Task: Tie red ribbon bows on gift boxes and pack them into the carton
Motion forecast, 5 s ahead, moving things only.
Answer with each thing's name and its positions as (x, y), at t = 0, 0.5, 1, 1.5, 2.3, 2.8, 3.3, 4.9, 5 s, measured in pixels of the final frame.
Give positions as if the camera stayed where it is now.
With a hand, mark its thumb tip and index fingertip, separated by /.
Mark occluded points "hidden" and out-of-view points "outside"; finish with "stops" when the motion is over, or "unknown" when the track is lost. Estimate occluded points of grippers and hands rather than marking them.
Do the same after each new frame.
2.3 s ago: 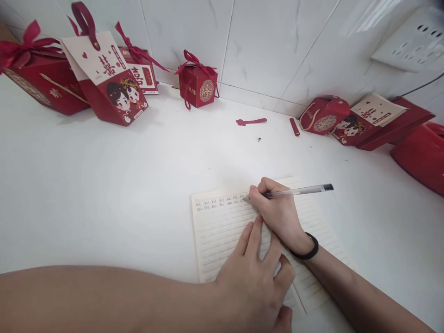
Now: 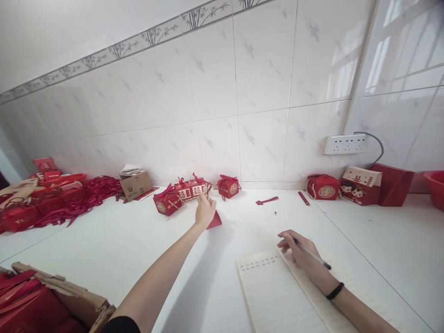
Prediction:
clear pen with black grip: (309, 253) (317, 244) (325, 253) (307, 252) (311, 250) (312, 248) (313, 248) hidden hidden
red and cream gift box with cartoon couple: (212, 214) (277, 231) (280, 259) (281, 261) (282, 261) (283, 261) (282, 261) (271, 257) (238, 288)
left hand: (211, 200)/(207, 194) (293, 244)/(288, 224) (273, 225)/(264, 209) (275, 232)/(285, 222) (277, 233)/(284, 220) (277, 232)/(283, 219) (277, 234)/(283, 219) (238, 231)/(239, 200) (184, 261)/(189, 218)
right hand: (281, 232)/(279, 240) (285, 219)/(286, 218) (287, 236)/(285, 239) (283, 238)/(288, 226) (286, 232)/(291, 231) stops

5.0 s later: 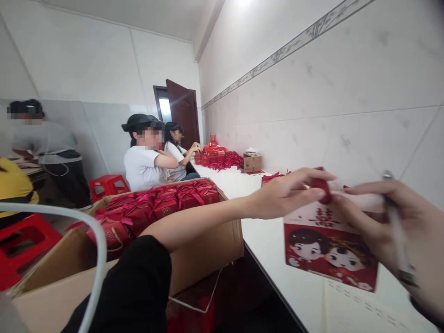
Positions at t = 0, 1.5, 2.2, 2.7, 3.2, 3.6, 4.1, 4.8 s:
clear pen with black grip: hidden (227, 205) (190, 186) (204, 186) (219, 204) (221, 214) (218, 215) outside
red and cream gift box with cartoon couple: (332, 239) (199, 225) (171, 202) (165, 214) (152, 217) (135, 254) (148, 281) hidden
left hand: (305, 198)/(315, 183) (196, 194)/(208, 173) (170, 184)/(179, 170) (164, 193)/(160, 198) (154, 197)/(152, 203) (141, 241)/(142, 247) (151, 276)/(148, 274) (298, 285)/(294, 280)

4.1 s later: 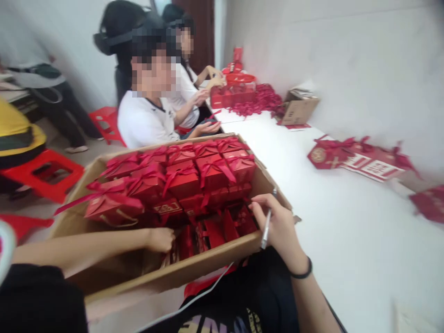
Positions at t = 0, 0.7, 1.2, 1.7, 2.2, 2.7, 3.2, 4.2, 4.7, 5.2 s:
clear pen with black grip: (268, 222) hidden outside outside outside outside outside outside outside outside
red gift box with ribbon and rope handles: (327, 154) (327, 154) (327, 154) (327, 154) (327, 154) (327, 154) (327, 154) (327, 154) (327, 145) (325, 145)
left hand: (176, 247)/(172, 248) outside outside outside outside outside outside outside (339, 156)/(316, 142) (340, 152)/(314, 135)

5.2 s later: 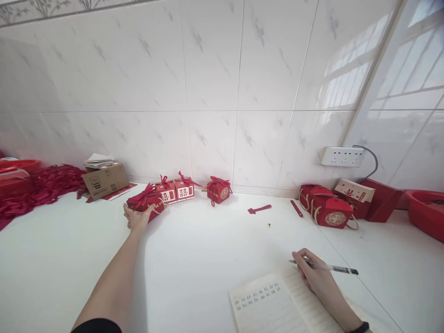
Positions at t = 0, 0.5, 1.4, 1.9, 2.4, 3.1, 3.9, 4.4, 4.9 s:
clear pen with black grip: (326, 267) (326, 274) outside stops
red gift box with ribbon and rope handles: (146, 205) (157, 216) (207, 272) (217, 267) (214, 263) (226, 255) (267, 252) (270, 256) (269, 259)
left hand: (155, 205)/(126, 204) (166, 214)/(134, 215) outside/(165, 311) outside/(180, 302) outside/(178, 298) (239, 329)/(196, 263) (271, 283)/(255, 235) (272, 280)/(259, 234) (274, 274)/(276, 267)
right hand: (292, 252)/(300, 266) (300, 249)/(301, 252) outside outside outside outside (292, 252)/(291, 246) (294, 258)/(294, 259) (294, 265)/(296, 270)

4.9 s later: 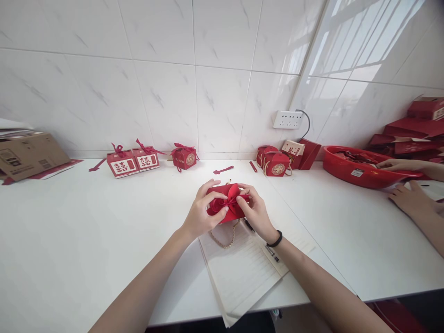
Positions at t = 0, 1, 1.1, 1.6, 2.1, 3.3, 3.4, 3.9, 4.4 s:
red gift box with ribbon and rope handles: (226, 203) (226, 205) (226, 206) (225, 202) (221, 199) (222, 200) (221, 200) (219, 199) (217, 201)
left hand: (224, 206)/(226, 201) (225, 205)/(225, 206) (224, 204)/(224, 205) (222, 201)/(222, 202) (217, 197)/(218, 198) (219, 199)/(219, 200) (217, 199)/(218, 200) (214, 196)/(215, 197) (192, 181)/(193, 186)
right hand: (238, 196)/(240, 200) (239, 192)/(234, 198) (240, 191)/(234, 197) (248, 191)/(249, 201) (240, 202)/(248, 211) (249, 212)/(261, 213) (253, 206)/(264, 211) (290, 182)/(295, 190) (291, 179)/(296, 187)

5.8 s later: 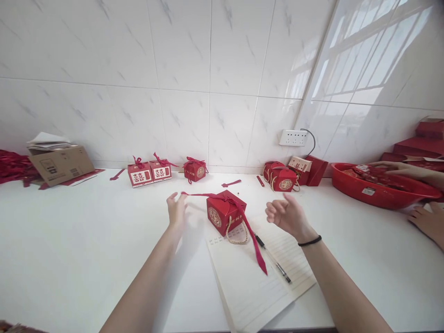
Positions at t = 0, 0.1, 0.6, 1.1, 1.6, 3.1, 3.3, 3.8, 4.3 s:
red gift box with ribbon and rope handles: (226, 213) (227, 212) (226, 215) (235, 279) (233, 295) (232, 288) (232, 289) (233, 287) (234, 280)
left hand: (186, 194)/(180, 190) (197, 196)/(191, 188) (221, 204)/(213, 204) (222, 290)/(209, 294) (180, 268)/(184, 265) (159, 240)/(161, 268) (183, 262)/(182, 258) (211, 264)/(197, 287) (207, 258)/(198, 288)
right hand: (280, 194)/(283, 214) (264, 197)/(265, 212) (239, 209)/(239, 216) (268, 264)/(267, 280) (291, 254)/(284, 248) unknown

